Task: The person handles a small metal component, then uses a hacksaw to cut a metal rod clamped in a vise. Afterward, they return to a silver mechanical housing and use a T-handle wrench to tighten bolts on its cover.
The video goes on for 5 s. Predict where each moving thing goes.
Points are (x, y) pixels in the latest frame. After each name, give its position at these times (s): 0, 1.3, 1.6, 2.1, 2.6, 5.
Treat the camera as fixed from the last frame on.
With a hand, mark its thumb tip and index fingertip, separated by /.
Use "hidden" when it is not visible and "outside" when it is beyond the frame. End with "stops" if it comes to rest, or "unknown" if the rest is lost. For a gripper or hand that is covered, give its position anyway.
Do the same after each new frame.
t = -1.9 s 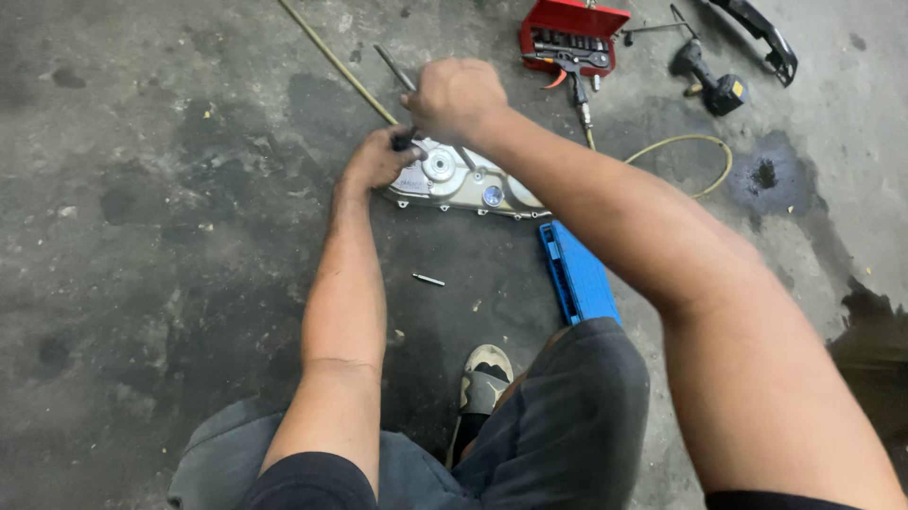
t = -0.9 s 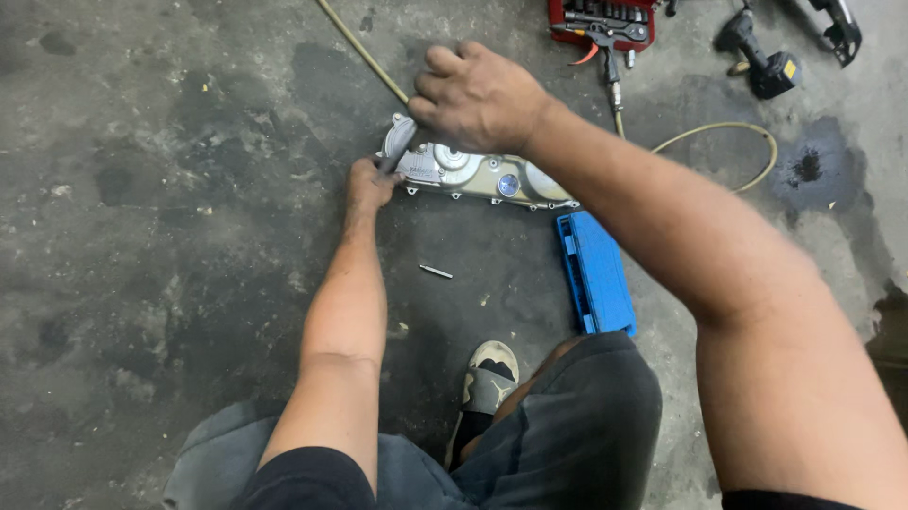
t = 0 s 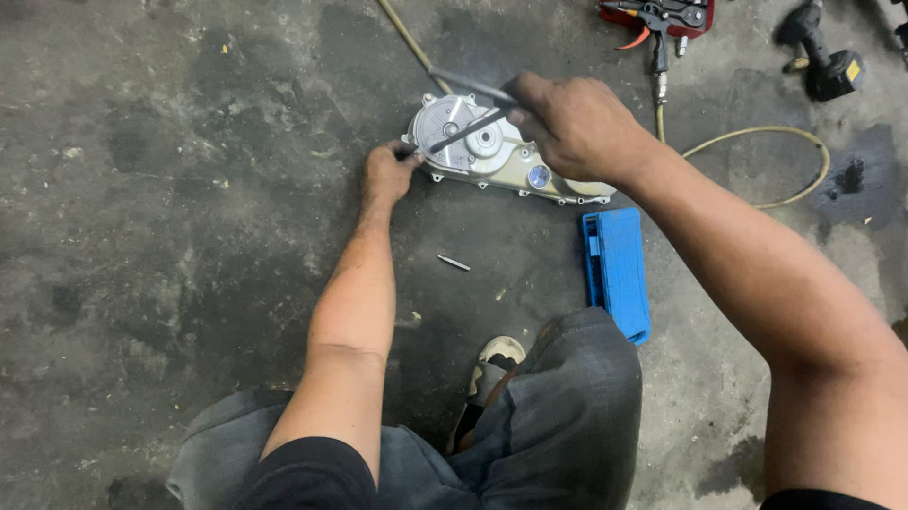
metal T-handle wrench: (472, 127) (452, 140) (447, 134) (437, 142) (438, 147) (484, 54)
left hand: (421, 157)/(412, 148) (430, 158)/(412, 150) (431, 159)/(412, 151) (428, 159)/(411, 151) (429, 161)/(412, 151) (442, 160)/(416, 152)
right hand: (515, 116)/(520, 98) (507, 158)/(468, 131) (480, 154)/(451, 142) (427, 146)/(462, 125) (453, 158)/(444, 141) outside

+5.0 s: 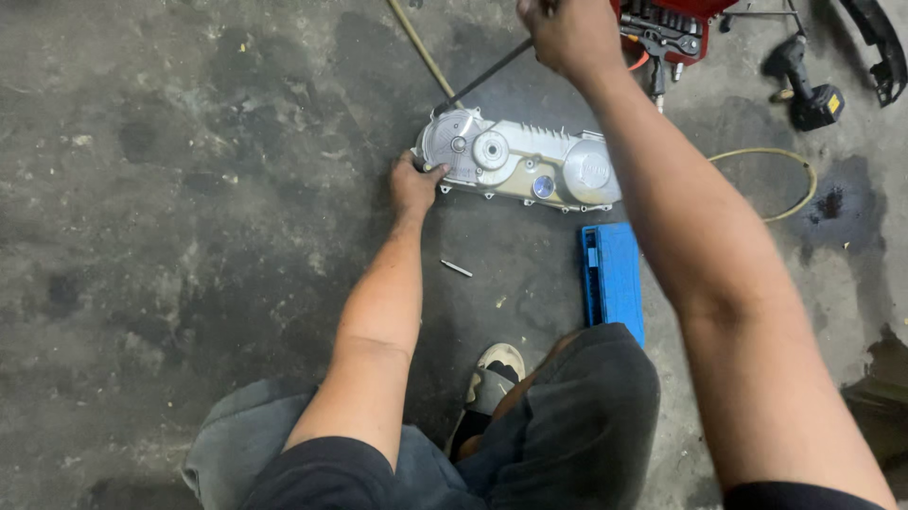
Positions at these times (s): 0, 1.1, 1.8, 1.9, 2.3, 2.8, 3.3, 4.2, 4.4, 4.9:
metal T-handle wrench: (499, 65) (544, 280) (537, 289) (536, 287) (536, 285) (544, 217) (486, 161) (458, 147) (458, 128) (468, 128)
left hand: (448, 167)/(423, 158) (438, 123)/(428, 113) (428, 169)/(399, 133) (422, 164)/(391, 140) (415, 162)/(414, 153) (409, 159)/(413, 156) (415, 151)/(420, 154) (411, 135)/(420, 151) stops
right hand: outside/(542, 9) (575, 250)/(574, 262) (573, 263)/(577, 274) (573, 262)/(577, 273) (571, 256)/(575, 268) (578, 210)/(590, 215) (516, 153)/(534, 147) (488, 159)/(469, 164) (470, 120)/(440, 74) (479, 136)/(470, 78)

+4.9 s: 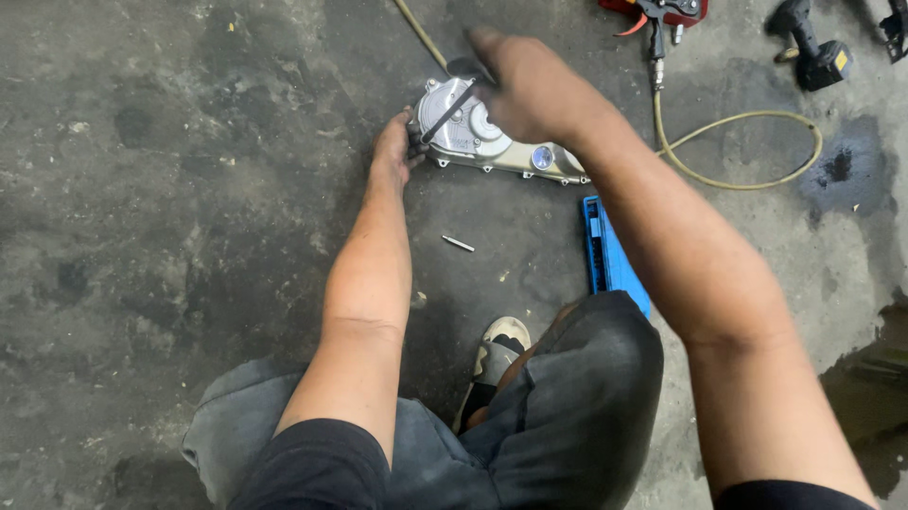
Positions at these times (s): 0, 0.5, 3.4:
metal T-handle wrench: (463, 98) (468, 99) (477, 35)
left hand: (406, 111)/(417, 124) (409, 110)/(420, 120) (426, 146)/(416, 145)
right hand: (472, 100)/(460, 39) (483, 87)/(502, 14) outside

